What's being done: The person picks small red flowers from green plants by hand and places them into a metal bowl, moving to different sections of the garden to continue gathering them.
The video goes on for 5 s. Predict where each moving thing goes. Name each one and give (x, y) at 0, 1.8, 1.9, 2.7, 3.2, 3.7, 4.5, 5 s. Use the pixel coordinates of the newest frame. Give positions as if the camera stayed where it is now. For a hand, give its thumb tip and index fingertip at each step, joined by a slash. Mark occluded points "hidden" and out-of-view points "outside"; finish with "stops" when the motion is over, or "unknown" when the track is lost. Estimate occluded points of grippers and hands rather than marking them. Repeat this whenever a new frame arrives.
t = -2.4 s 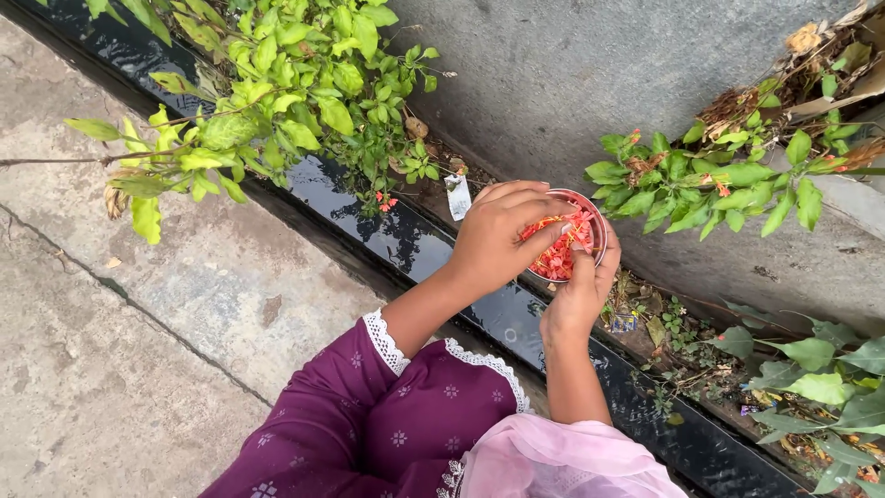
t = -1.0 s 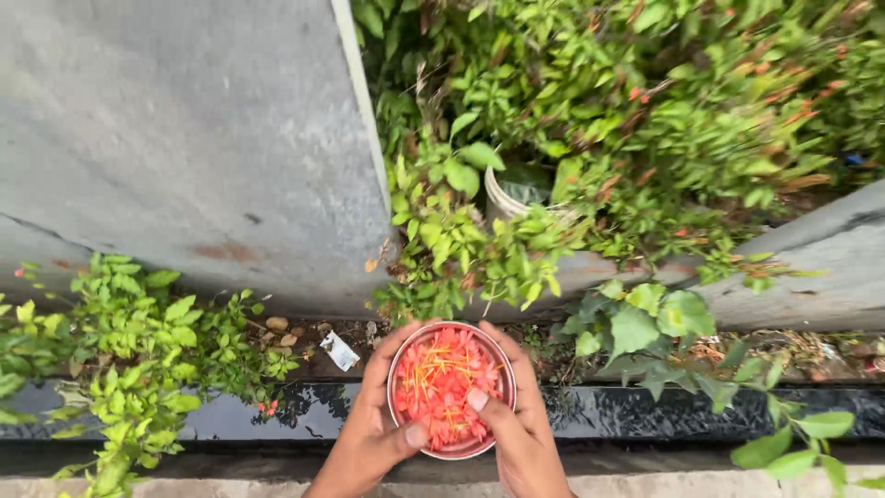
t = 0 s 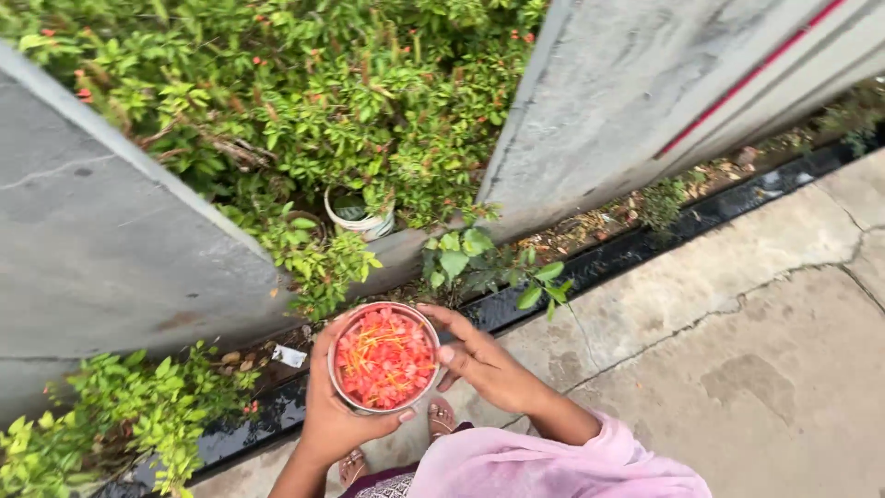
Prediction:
metal bowl of red flowers: (384, 357) (388, 316) (389, 316) (429, 296) (422, 294) (400, 285) (373, 202) (379, 176)
left hand: (408, 416)/(351, 317) (432, 360)/(334, 299) (435, 357)/(336, 299) (468, 333)/(380, 284) (468, 321)/(377, 288) (447, 306)/(356, 286) (412, 218)/(336, 199) (410, 189)/(345, 176)

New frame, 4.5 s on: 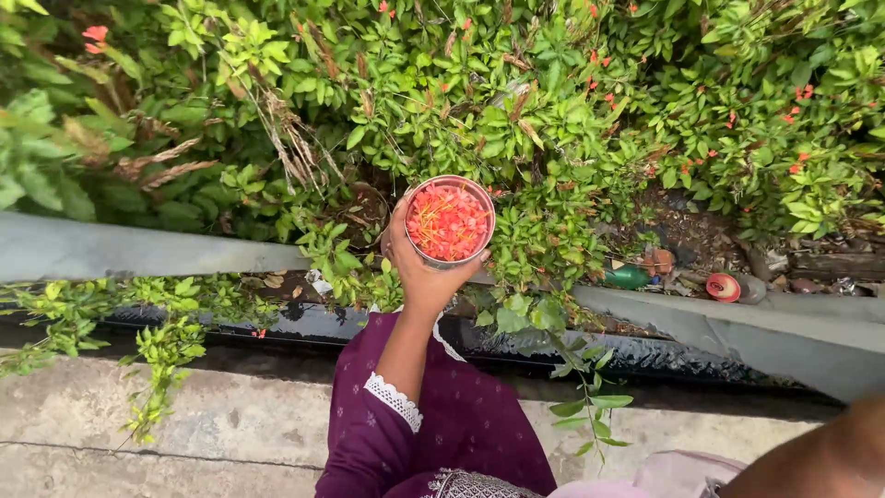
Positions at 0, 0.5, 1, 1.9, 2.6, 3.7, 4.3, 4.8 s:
metal bowl of red flowers: (449, 221) (469, 176) (464, 172) (446, 160) (452, 162) (473, 166) (484, 167) (488, 168)
small red flower with thin stem: hidden hidden hidden hidden hidden (516, 186) (520, 159) (518, 150)
left hand: (485, 257)/(407, 202) (496, 206)/(429, 162) (498, 203)/(427, 160) (483, 189)/(407, 148) (489, 193)/(412, 149) (505, 199)/(436, 150) (512, 201)/(446, 148) (516, 204)/(450, 149)

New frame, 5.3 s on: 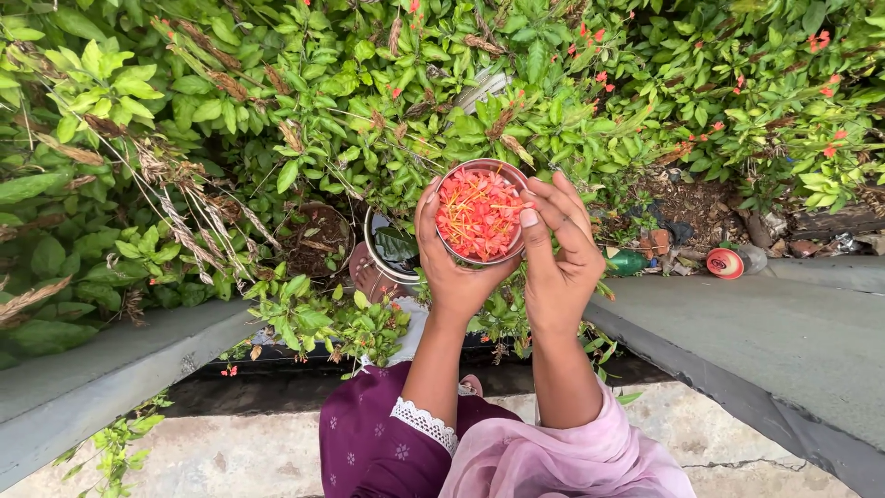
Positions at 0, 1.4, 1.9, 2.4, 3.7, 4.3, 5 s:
metal bowl of red flowers: (484, 212) (483, 213) (481, 210) (483, 212) (424, 212) stops
left hand: (523, 250)/(434, 195) (523, 248)/(433, 197) (521, 247)/(429, 198) (522, 249)/(429, 199) (377, 230)/(370, 196) stops
right hand: (525, 215)/(525, 197) (523, 208)/(517, 204) (528, 216)/(525, 190) (541, 225)/(538, 191) (515, 216)/(507, 200) (494, 226)/(493, 217) (479, 225)/(484, 216)

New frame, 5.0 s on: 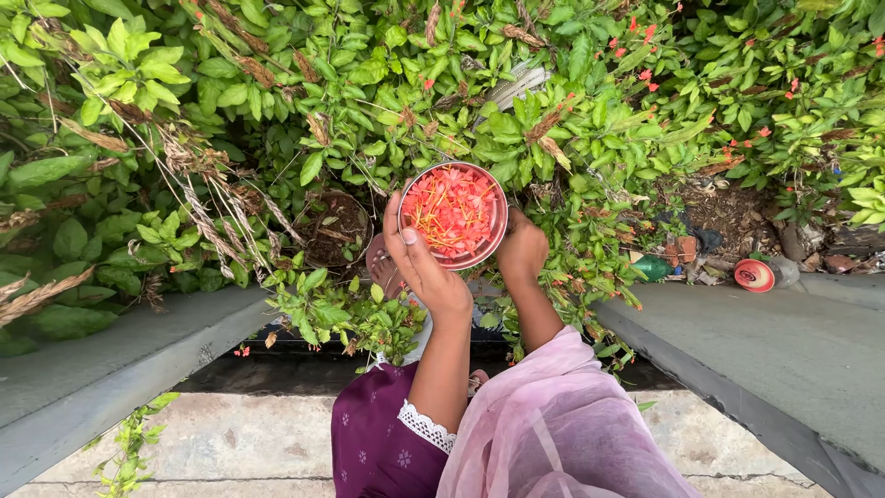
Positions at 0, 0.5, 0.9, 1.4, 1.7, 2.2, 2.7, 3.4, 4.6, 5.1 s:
metal bowl of red flowers: (452, 216) (453, 216) (457, 216) (449, 228) (483, 304) (576, 461) outside outside outside outside
small red flower: hidden hidden hidden (549, 264) (637, 331) outside outside outside hidden hidden
left hand: (405, 233)/(396, 196) (407, 232)/(396, 197) (412, 231)/(402, 195) (404, 240)/(398, 204) (428, 302)/(434, 261) (518, 451)/(531, 399) outside/(555, 456) outside/(553, 474) outside/(538, 459) outside/(536, 468)
right hand: (500, 226)/(505, 218) (500, 227)/(507, 226) (506, 225)/(512, 218) (552, 267)/(555, 260) (642, 341)/(640, 329) outside outside outside outside outside

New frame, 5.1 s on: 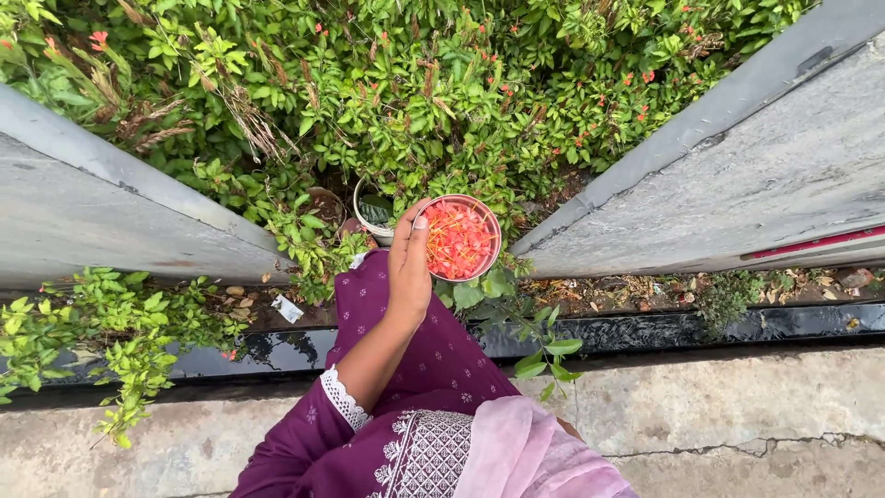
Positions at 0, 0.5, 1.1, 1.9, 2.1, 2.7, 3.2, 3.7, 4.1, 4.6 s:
metal bowl of red flowers: (458, 238) (450, 229) (442, 227) (395, 175) (372, 133) (375, 118) (371, 113) (366, 105) stops
left hand: (418, 221)/(428, 203) (408, 215)/(418, 196) (399, 213)/(412, 192) (356, 163)/(366, 147) (337, 131)/(345, 118) (344, 111)/(345, 97) (341, 115)/(342, 105) (334, 109)/(335, 98) stops

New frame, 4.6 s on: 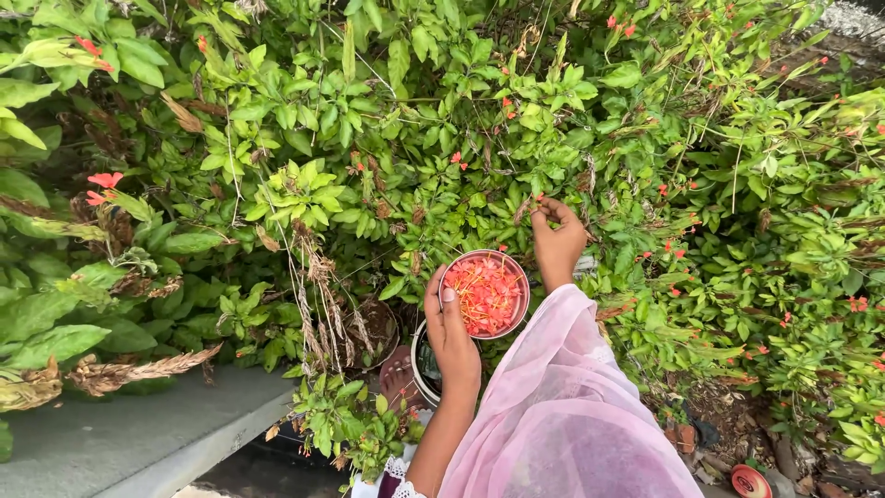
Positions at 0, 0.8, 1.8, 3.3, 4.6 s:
metal bowl of red flowers: (484, 295) (488, 294) (491, 292) (487, 291) (451, 286)
small red flower: (538, 198) (530, 208) (520, 217) (493, 242) hidden
left hand: (446, 294)/(445, 269) (451, 292)/(448, 268) (455, 290)/(451, 266) (451, 291)/(448, 267) (416, 288)/(411, 263)
right hand: (539, 212)/(545, 201) (543, 215)/(540, 207) (534, 220)/(534, 220) (538, 231)/(538, 226) (472, 274)/(471, 258)

